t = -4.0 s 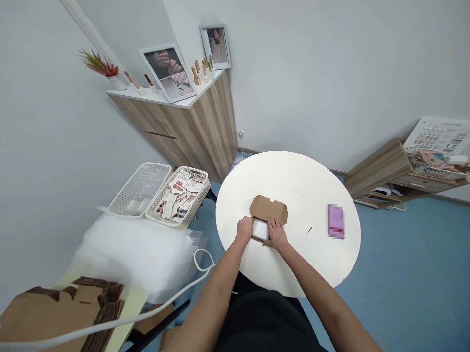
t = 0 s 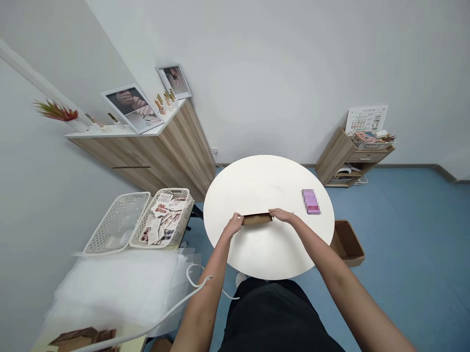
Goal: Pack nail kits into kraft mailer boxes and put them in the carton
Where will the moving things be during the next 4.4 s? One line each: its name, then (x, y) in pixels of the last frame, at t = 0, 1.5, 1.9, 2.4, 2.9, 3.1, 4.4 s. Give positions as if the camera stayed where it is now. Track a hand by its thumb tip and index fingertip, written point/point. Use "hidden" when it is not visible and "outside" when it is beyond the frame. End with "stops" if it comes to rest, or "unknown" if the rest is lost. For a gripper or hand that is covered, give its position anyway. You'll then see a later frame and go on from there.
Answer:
kraft mailer box: (256, 220) (256, 218) (257, 221) (306, 270) (400, 296) (414, 288) (330, 249)
right hand: (270, 215)/(266, 214) (270, 224)/(264, 209) (272, 227)/(267, 221) (321, 276)/(316, 259) (421, 310)/(411, 292) (437, 297)/(424, 281) (333, 249)/(328, 248)

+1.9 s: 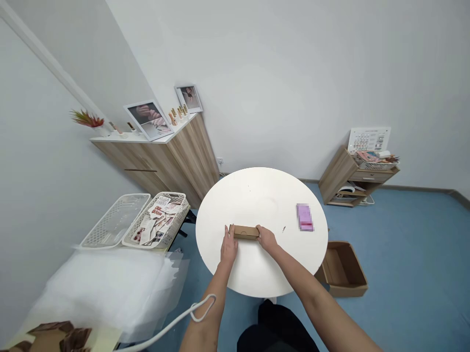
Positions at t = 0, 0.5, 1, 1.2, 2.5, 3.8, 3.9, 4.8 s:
kraft mailer box: (246, 233) (288, 291) (396, 338) (417, 332) (330, 275) hidden hidden hidden
left hand: (234, 243)/(233, 226) (273, 293)/(279, 279) (380, 341)/(375, 322) (387, 333)/(383, 318) (333, 281)/(332, 273) unknown
right hand: (260, 240)/(256, 234) (303, 300)/(299, 280) outside/(409, 335) (446, 347)/(430, 325) (333, 275)/(328, 273) unknown

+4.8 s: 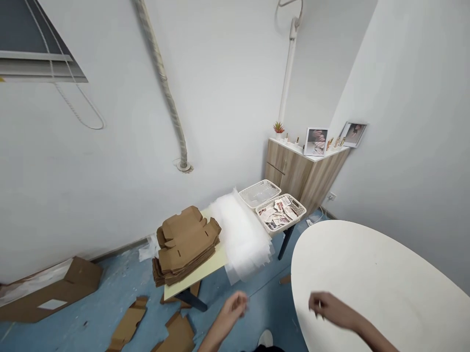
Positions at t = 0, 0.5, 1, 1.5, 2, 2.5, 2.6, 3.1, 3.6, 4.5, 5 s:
small clear plastic case: hidden hidden hidden (269, 185) (311, 209) (398, 287) (405, 294) (398, 310) (361, 298) (356, 294) (356, 294)
left hand: (248, 309)/(250, 305) (258, 210)/(258, 204) (259, 209)/(259, 201) (261, 205)/(259, 199) (310, 206)/(313, 208) (384, 269)/(386, 265) (395, 280)/(392, 272) (394, 296)/(383, 289) (345, 276)/(348, 287) (276, 228)/(275, 221) (274, 228)/(275, 222)
right hand: (310, 309)/(308, 311) (275, 209)/(274, 210) (266, 193)/(267, 192) (270, 186)/(271, 188) (311, 214)/(313, 210) (388, 286)/(393, 272) (397, 296)/(400, 279) (408, 319)/(396, 298) (380, 314)/(372, 319) (312, 226)/(311, 223) unknown

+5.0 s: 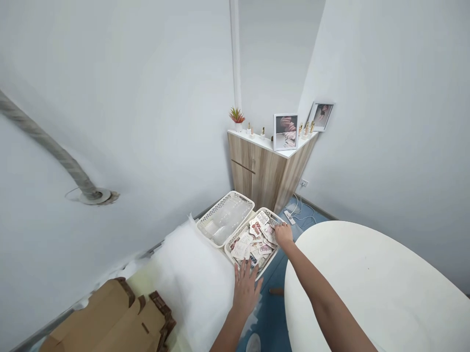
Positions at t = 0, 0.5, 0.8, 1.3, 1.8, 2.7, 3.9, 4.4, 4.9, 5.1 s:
small clear plastic case: (369, 322) (369, 322) (369, 322) (369, 322) (369, 322) (365, 335) (357, 344) (354, 343) (372, 312) (379, 319)
pink printed nail card: hidden hidden (261, 249) (327, 291) (353, 323) (353, 327) (358, 345) (368, 329) (376, 315) (376, 316)
left hand: (259, 277)/(259, 264) (260, 276)/(259, 263) (264, 265)/(259, 249) (324, 287)/(318, 278) (348, 313)/(351, 311) (344, 326)/(345, 312) outside/(353, 348) outside/(335, 324) outside/(336, 326) outside/(331, 330)

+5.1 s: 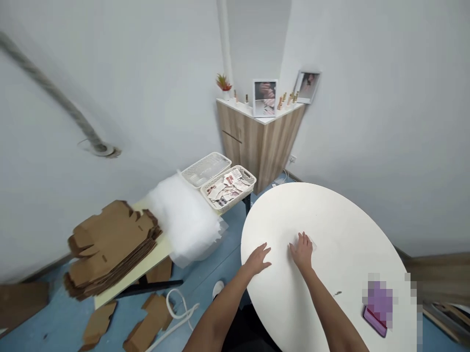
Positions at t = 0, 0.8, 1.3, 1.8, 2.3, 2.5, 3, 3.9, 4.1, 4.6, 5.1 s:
small clear plastic case: (306, 244) (306, 245) (306, 245) (306, 245) (306, 245) (306, 245) (306, 245) (306, 241) (313, 240) (292, 252) (291, 259)
pink printed nail card: (306, 243) (306, 246) (306, 246) (306, 246) (306, 246) (306, 246) (306, 246) (304, 241) (300, 244) (288, 253) hidden
white foam wrap sheet: hidden (177, 214) (169, 210) (175, 209) (260, 247) (288, 255) (293, 258) (315, 241) stops
left hand: (270, 266)/(270, 249) (175, 243)/(181, 230) (172, 226)/(175, 230) (207, 234)/(212, 236) (264, 262)/(272, 269) (273, 265)/(279, 272) (264, 275)/(265, 273) (270, 272)/(275, 251) (273, 271)/(279, 250) (273, 276)/(282, 259) (267, 279)/(275, 264)
right hand: (292, 243)/(298, 233) (195, 234)/(188, 227) (191, 227)/(186, 218) (238, 219)/(230, 210) (312, 256)/(304, 246) (324, 267)/(317, 261) (297, 272)/(292, 264) (304, 249)/(311, 238) (311, 250)/(318, 238) (291, 262)/(295, 245) (288, 270)/(293, 253)

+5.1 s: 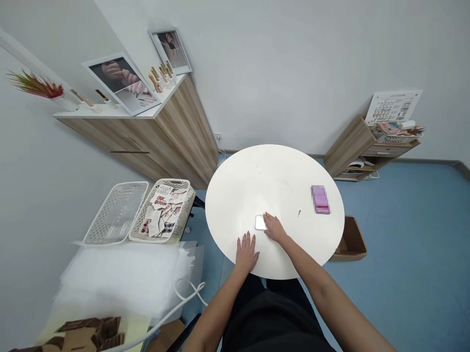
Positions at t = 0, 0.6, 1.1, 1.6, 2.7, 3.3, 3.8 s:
white foam wrap sheet: (261, 213) (264, 218) (263, 221) (265, 216) (250, 207) (250, 205) (257, 221)
left hand: (256, 251)/(255, 235) (249, 243)/(255, 243) (247, 230)/(251, 228) (258, 241)/(266, 229) (249, 225)/(249, 222) (257, 232)/(257, 218) (260, 235)/(260, 230)
right hand: (266, 230)/(262, 216) (276, 245)/(270, 244) (277, 228)/(272, 225) (275, 222)/(271, 221) (261, 220)/(257, 217) (260, 228)/(256, 217) (266, 232)/(263, 228)

